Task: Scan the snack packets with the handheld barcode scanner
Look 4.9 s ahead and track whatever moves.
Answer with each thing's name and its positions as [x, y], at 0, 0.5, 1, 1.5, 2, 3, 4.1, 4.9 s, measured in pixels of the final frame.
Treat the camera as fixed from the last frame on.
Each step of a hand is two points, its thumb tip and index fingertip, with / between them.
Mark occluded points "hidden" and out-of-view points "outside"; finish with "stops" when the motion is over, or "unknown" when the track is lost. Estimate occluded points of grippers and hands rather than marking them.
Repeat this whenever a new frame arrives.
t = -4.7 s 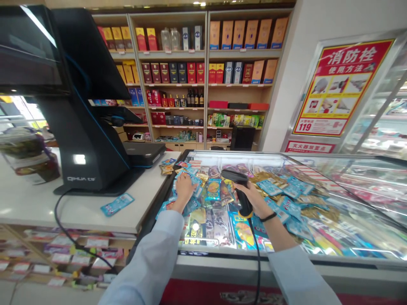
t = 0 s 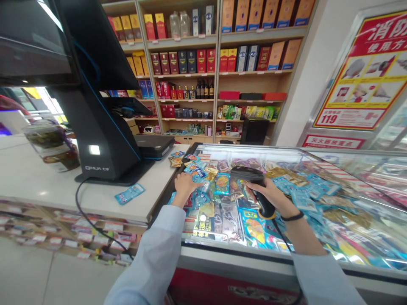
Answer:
black handheld barcode scanner: [252, 180] [249, 182] [243, 187] [245, 187] [246, 188] [267, 189] [337, 201] [239, 181]
blue snack packet: [192, 175] [198, 169] [199, 167] [199, 168] [199, 168] [206, 171] [306, 194] hidden
left hand: [202, 182]/[189, 179] [201, 171]/[197, 167] [201, 166]/[197, 164] [201, 167]/[198, 165] [201, 167]/[198, 166] [209, 173]/[204, 172] unknown
right hand: [246, 184]/[250, 192] [243, 186]/[247, 194] [239, 194]/[245, 200] [241, 195]/[248, 201] [240, 195]/[247, 202] [262, 196]/[264, 204] [327, 201]/[323, 210] [234, 187]/[236, 194]

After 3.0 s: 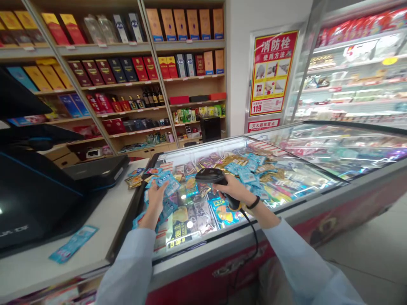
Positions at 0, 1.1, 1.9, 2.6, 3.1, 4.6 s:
black handheld barcode scanner: [215, 180] [257, 170] [192, 181] [191, 185] stops
blue snack packet: [163, 182] [241, 173] hidden hidden hidden hidden
blue snack packet: hidden hidden hidden [156, 184] [149, 178] [153, 178]
right hand: [212, 187]/[216, 192] [251, 173]/[253, 179] [188, 188]/[193, 193] [187, 191]/[192, 196] [188, 191]/[192, 196] [191, 193]/[195, 197]

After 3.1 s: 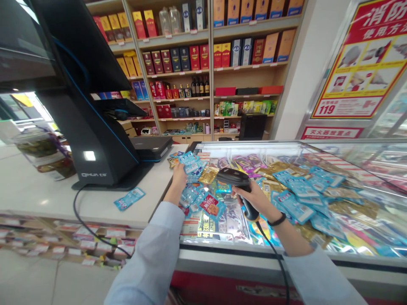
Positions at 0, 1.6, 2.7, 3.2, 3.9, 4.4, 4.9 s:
black handheld barcode scanner: [237, 183] [240, 185] [249, 183] [308, 192] [353, 197] [335, 194] [295, 187]
blue snack packet: [189, 162] [195, 162] hidden [226, 179] [296, 186] [290, 185] hidden
left hand: [186, 163]/[187, 160] [195, 163]/[192, 159] unknown
right hand: [232, 188]/[234, 194] [235, 192]/[238, 197] [242, 190]/[244, 197] [298, 194]/[296, 203] [339, 196]/[333, 204] [321, 193]/[322, 201] [281, 191]/[280, 197]

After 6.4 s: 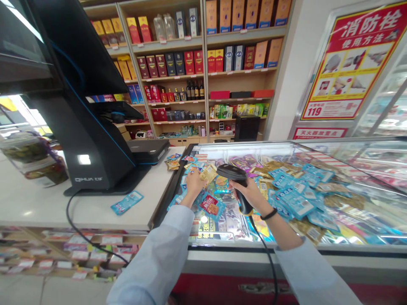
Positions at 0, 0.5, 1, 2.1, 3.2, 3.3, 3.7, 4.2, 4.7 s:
black handheld barcode scanner: [235, 179] [237, 178] [237, 178] [237, 178] [351, 185] [350, 185] [326, 185] [275, 182] [236, 171]
gold snack packet: [207, 175] [207, 169] [207, 169] [205, 166] hidden hidden [289, 178] stops
left hand: [206, 181]/[200, 174] [201, 173]/[198, 168] stops
right hand: [229, 182]/[230, 189] [230, 181]/[233, 189] [230, 181]/[233, 190] [231, 181]/[233, 189] [339, 184]/[334, 192] [339, 185]/[334, 193] [316, 186]/[312, 194] [267, 184]/[266, 191] [233, 174]/[233, 179]

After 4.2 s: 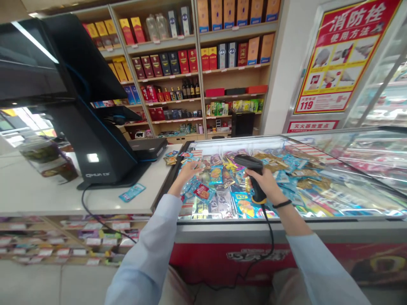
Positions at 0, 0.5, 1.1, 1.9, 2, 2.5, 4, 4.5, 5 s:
black handheld barcode scanner: [251, 169] [222, 162] [219, 167] [223, 164] [223, 165] [221, 168] [248, 155] [303, 158] [296, 162]
blue snack packet: hidden [188, 168] [189, 163] [192, 158] [192, 158] [187, 157] [216, 165] [268, 164] [267, 164]
left hand: [202, 169]/[200, 164] [180, 167]/[183, 165] [189, 174]/[183, 171] [194, 158]/[191, 157] [194, 158]/[191, 157] [189, 158]/[187, 158] [222, 162]/[216, 163] [270, 161]/[268, 158] [270, 161]/[270, 161]
right hand: [245, 170]/[245, 177] [219, 164]/[219, 168] [215, 169]/[217, 175] [218, 168]/[221, 175] [218, 169]/[221, 175] [218, 173]/[220, 178] [244, 157]/[243, 164] [295, 159]/[292, 164] [289, 162]/[286, 168]

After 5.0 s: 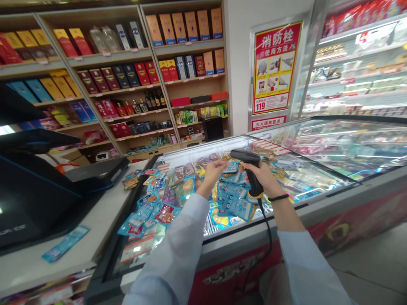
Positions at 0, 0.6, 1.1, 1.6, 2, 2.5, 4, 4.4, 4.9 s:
black handheld barcode scanner: [248, 163] [207, 164] [193, 170] [186, 177] [185, 182] [187, 180] [187, 180] [184, 179] [239, 167]
blue snack packet: hidden hidden hidden [154, 184] [153, 182] [149, 176] [157, 176] [151, 173] [208, 176]
left hand: [228, 165]/[229, 164] [159, 181]/[159, 182] [153, 185]/[151, 186] [156, 193]/[153, 186] [161, 188]/[158, 183] [144, 178]/[150, 180] [150, 178]/[156, 182] [145, 176]/[149, 181] [200, 173]/[204, 176]
right hand: [242, 164]/[242, 170] [201, 168]/[203, 173] [188, 175]/[191, 177] [182, 183]/[186, 188] [181, 189]/[186, 193] [182, 187]/[187, 191] [182, 187]/[189, 192] [180, 186]/[184, 192] [233, 170]/[233, 174]

